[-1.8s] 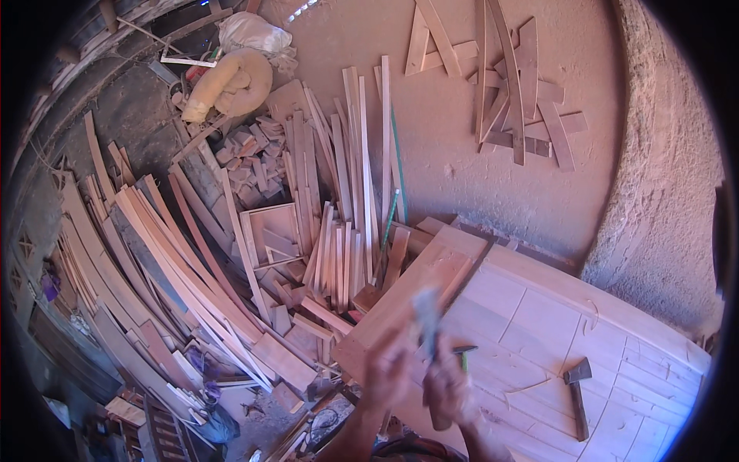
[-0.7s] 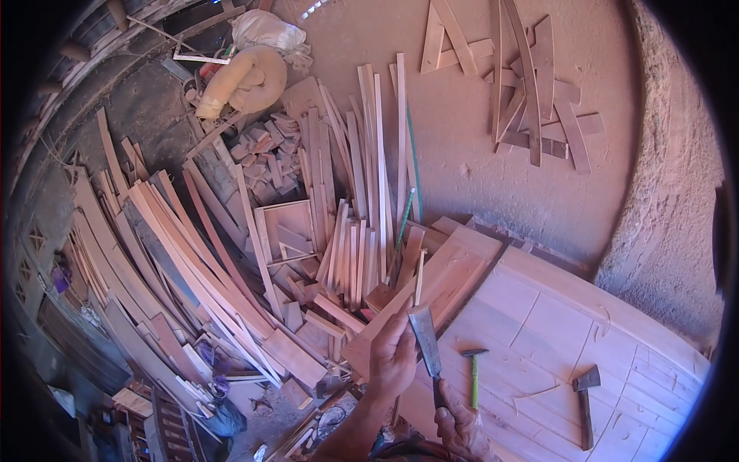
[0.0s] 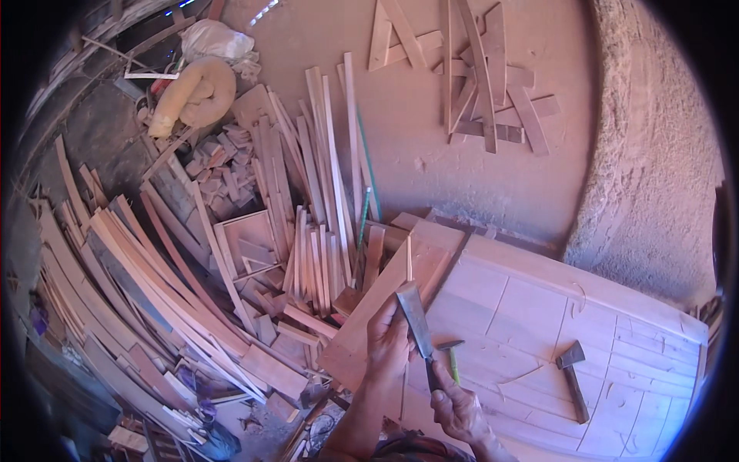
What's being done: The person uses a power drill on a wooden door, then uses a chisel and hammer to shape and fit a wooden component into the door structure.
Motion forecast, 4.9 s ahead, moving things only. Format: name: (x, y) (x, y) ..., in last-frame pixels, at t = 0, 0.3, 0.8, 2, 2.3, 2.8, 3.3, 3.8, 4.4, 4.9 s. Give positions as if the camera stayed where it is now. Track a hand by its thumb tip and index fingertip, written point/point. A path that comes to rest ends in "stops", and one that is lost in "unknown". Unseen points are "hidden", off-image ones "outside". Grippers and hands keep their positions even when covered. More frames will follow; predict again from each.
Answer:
wide chisel with wooden handle: (426, 353) (438, 358) (504, 315) (485, 346) (537, 307) (514, 309) (464, 354) (490, 329) (533, 289) (463, 351)
thin wooden dowel stick: (406, 323) (419, 328) (456, 293) (468, 341) (452, 346) (474, 366) (450, 320) (449, 324) (444, 348) (446, 336)
left hand: (406, 306)/(413, 284) (422, 313)/(430, 291) (465, 299)/(462, 280) (483, 334)/(492, 314) (459, 332)/(463, 312) (473, 345)/(480, 324) (451, 297)/(457, 276) (451, 298)/(454, 277) (448, 327)/(452, 308) (442, 312)/(449, 289)
right hand: (438, 394)/(440, 363) (446, 390)/(450, 359) (493, 359)/(506, 325) (480, 388)/(495, 355) (522, 356)/(533, 325) (505, 357)/(517, 324) (464, 395)/(471, 364) (493, 370)/(498, 340) (522, 337)/(529, 306) (463, 396)/(469, 364)

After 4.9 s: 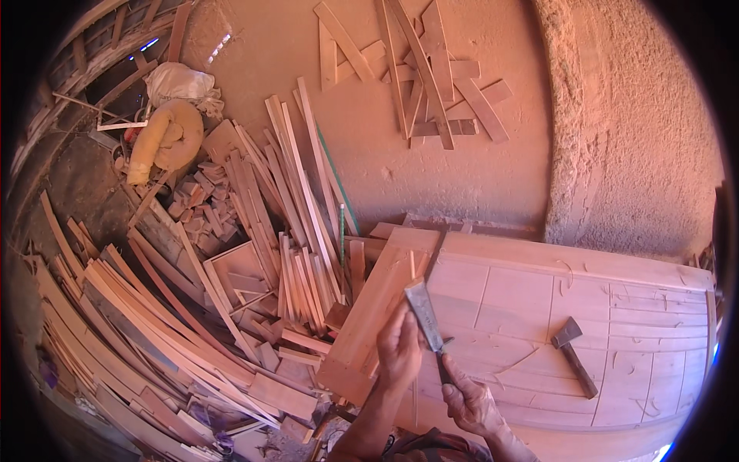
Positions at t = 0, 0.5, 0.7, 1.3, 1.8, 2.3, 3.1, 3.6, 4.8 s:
wide chisel with wooden handle: (438, 349) (430, 346) (428, 342) (436, 344) (444, 337) (431, 344) (433, 338) (451, 306) (446, 309)
thin wooden dowel stick: (415, 337) (409, 331) (409, 333) (417, 335) (414, 334) (414, 344) (416, 349) (429, 354) (423, 356)
left hand: (406, 314)/(410, 292) (404, 306)/(409, 284) (408, 314)/(411, 292) (416, 309)/(417, 285) (415, 311)/(413, 289) (416, 324)/(416, 302) (415, 332)/(416, 311) (422, 339)/(422, 317) (426, 343)/(420, 319)
right hand: (446, 393)/(446, 361) (449, 383)/(449, 352) (446, 378)/(447, 347) (450, 383)/(451, 352) (459, 375)/(461, 343) (447, 376)/(449, 345) (449, 376)/(450, 345) (458, 354)/(463, 324) (458, 352)/(460, 323)

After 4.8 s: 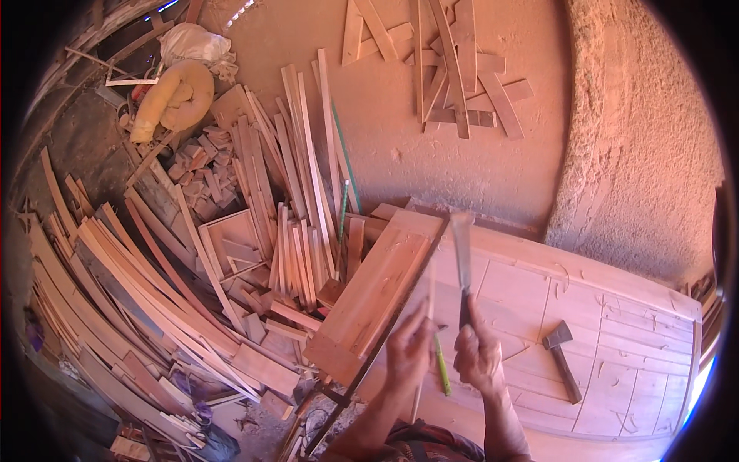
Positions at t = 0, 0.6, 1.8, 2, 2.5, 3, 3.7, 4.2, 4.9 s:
wide chisel with wooden handle: (465, 289) (439, 319) (345, 334) (302, 323) (289, 324) stops
thin wooden dowel stick: (425, 338) (414, 332) (287, 347) (291, 345) (304, 338) (303, 317) (295, 311) stops
green-handled hammer: (441, 360) (441, 360) (441, 360) (441, 360) (440, 357) (399, 340) (273, 296) (258, 279) (255, 272)
left hand: (430, 326)/(426, 301) (420, 312)/(415, 290) (308, 339)/(313, 342) (311, 338)/(314, 339) (319, 339)/(319, 337) (317, 307)/(318, 311) (303, 301)/(314, 313) (304, 304)/(315, 313) (307, 307)/(316, 318)
right hand: (461, 338)/(466, 309) (448, 354)/(454, 322) (487, 359)/(495, 340) (471, 359)/(473, 340) (455, 367)/(459, 349) (420, 352)/(421, 344) (319, 308)/(296, 289) (307, 297)/(285, 278) (304, 295)/(289, 273)

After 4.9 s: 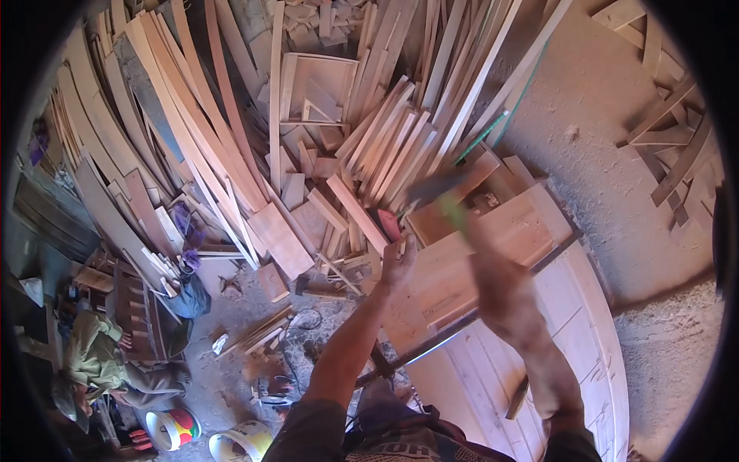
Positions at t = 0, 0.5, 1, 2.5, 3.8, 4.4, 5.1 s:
wide chisel with wooden handle: (518, 395) (518, 395) (518, 395) (518, 395) (471, 358) (461, 305) (463, 293)
thin wooden dowel stick: (402, 244) (409, 245) (403, 244) (405, 255) stops
green-handled hammer: (464, 225) (470, 249) (448, 240) (441, 269) (500, 371) (508, 374) (508, 343)
left hand: (410, 238)/(411, 256) (418, 237)/(418, 254) (413, 233)/(414, 249) (414, 237)/(416, 240) (454, 349)/(467, 343) (457, 302)/(455, 298) (460, 292)/(458, 289)
right hand: (474, 274)/(476, 229) (477, 275)/(484, 238) (468, 272)/(463, 244) (458, 285)/(452, 253) (486, 383)/(483, 375) (511, 373)/(502, 368) (515, 347)/(527, 335)

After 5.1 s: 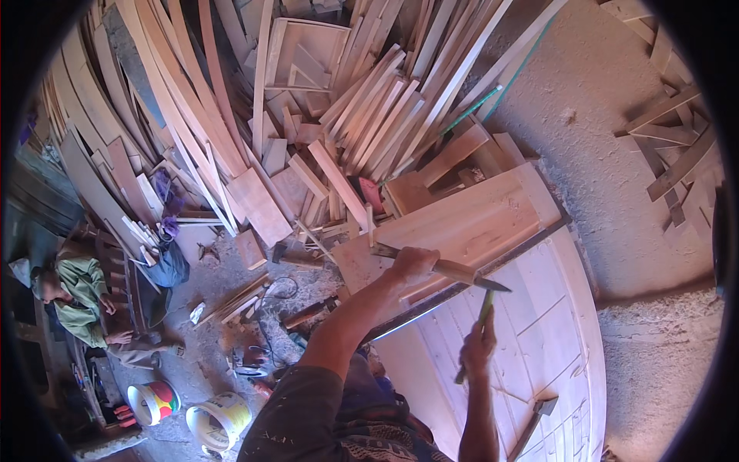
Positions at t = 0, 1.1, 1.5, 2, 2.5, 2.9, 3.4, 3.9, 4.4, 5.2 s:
wide chisel with wooden handle: (425, 262) (295, 276) (290, 280) (282, 226) (314, 210) (303, 191) (207, 234) (236, 297) (413, 420) outside
thin wooden dowel stick: (371, 225) (371, 225) (371, 225) (371, 225) (376, 222) (352, 223) (276, 238) (342, 293) (416, 348) (462, 373)
green-handled hammer: (482, 323) (333, 241) (201, 282) (200, 181) (364, 120) (454, 286) (387, 271) (391, 269) (489, 369) (518, 457)
left hand: (432, 265)/(430, 262) (334, 262)/(323, 262) (339, 265)/(327, 264) (332, 223)/(327, 222) (371, 222)/(365, 211) (351, 193)/(344, 185) (254, 219)/(256, 220) (274, 278)/(269, 276) (415, 394)/(433, 387) (426, 422)/(453, 409)
right hand: (489, 328)/(502, 316) (372, 264)/(357, 224) (277, 271)/(255, 272) (263, 175)/(236, 175) (385, 134)/(377, 112) (459, 291)/(462, 274) (401, 287)/(399, 263) (400, 276)/(403, 253) (487, 360)/(498, 352) (419, 429)/(427, 398)

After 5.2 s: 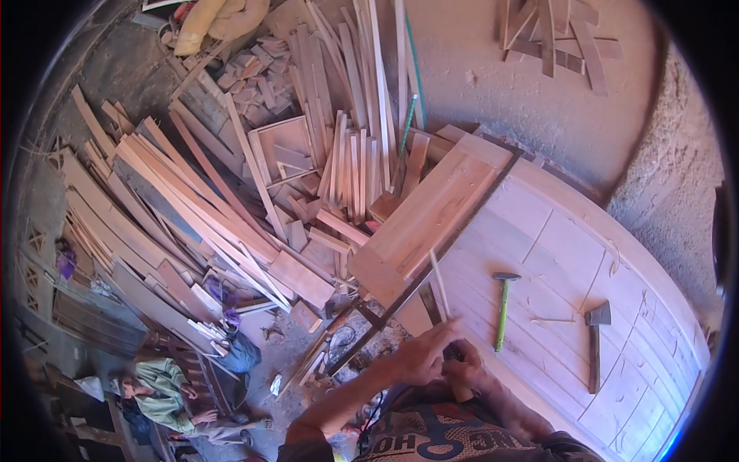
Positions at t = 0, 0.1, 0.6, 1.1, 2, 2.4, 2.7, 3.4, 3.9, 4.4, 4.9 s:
wide chisel with wooden handle: (454, 356) (449, 349) (446, 339) (411, 293) (409, 280) (481, 178) (405, 287) (419, 265) (460, 217) (407, 292) (452, 236)
thin wooden dowel stick: (440, 289) (428, 294) (340, 280) (339, 272) (362, 258) (364, 276) (356, 263) (367, 253) (445, 265) (361, 250) (379, 264)
left hand: (444, 353)/(458, 329) (445, 333)/(437, 300) (348, 283)/(341, 259) (341, 264)/(333, 235) (360, 249)/(354, 218) (371, 275)/(366, 247) (349, 241)/(350, 218) (361, 240)/(358, 215) (421, 284)/(422, 258) (352, 238)/(350, 212) (377, 251)/(373, 228)
right hand: (443, 364)/(441, 335) (437, 364)/(435, 332) (446, 383)/(444, 349) (419, 363)/(429, 307) (424, 323)/(423, 290) (478, 238)/(480, 202) (429, 332)/(425, 298) (439, 311)/(438, 277) (456, 274)/(462, 239) (430, 338)/(426, 302) (460, 282)/(463, 245)

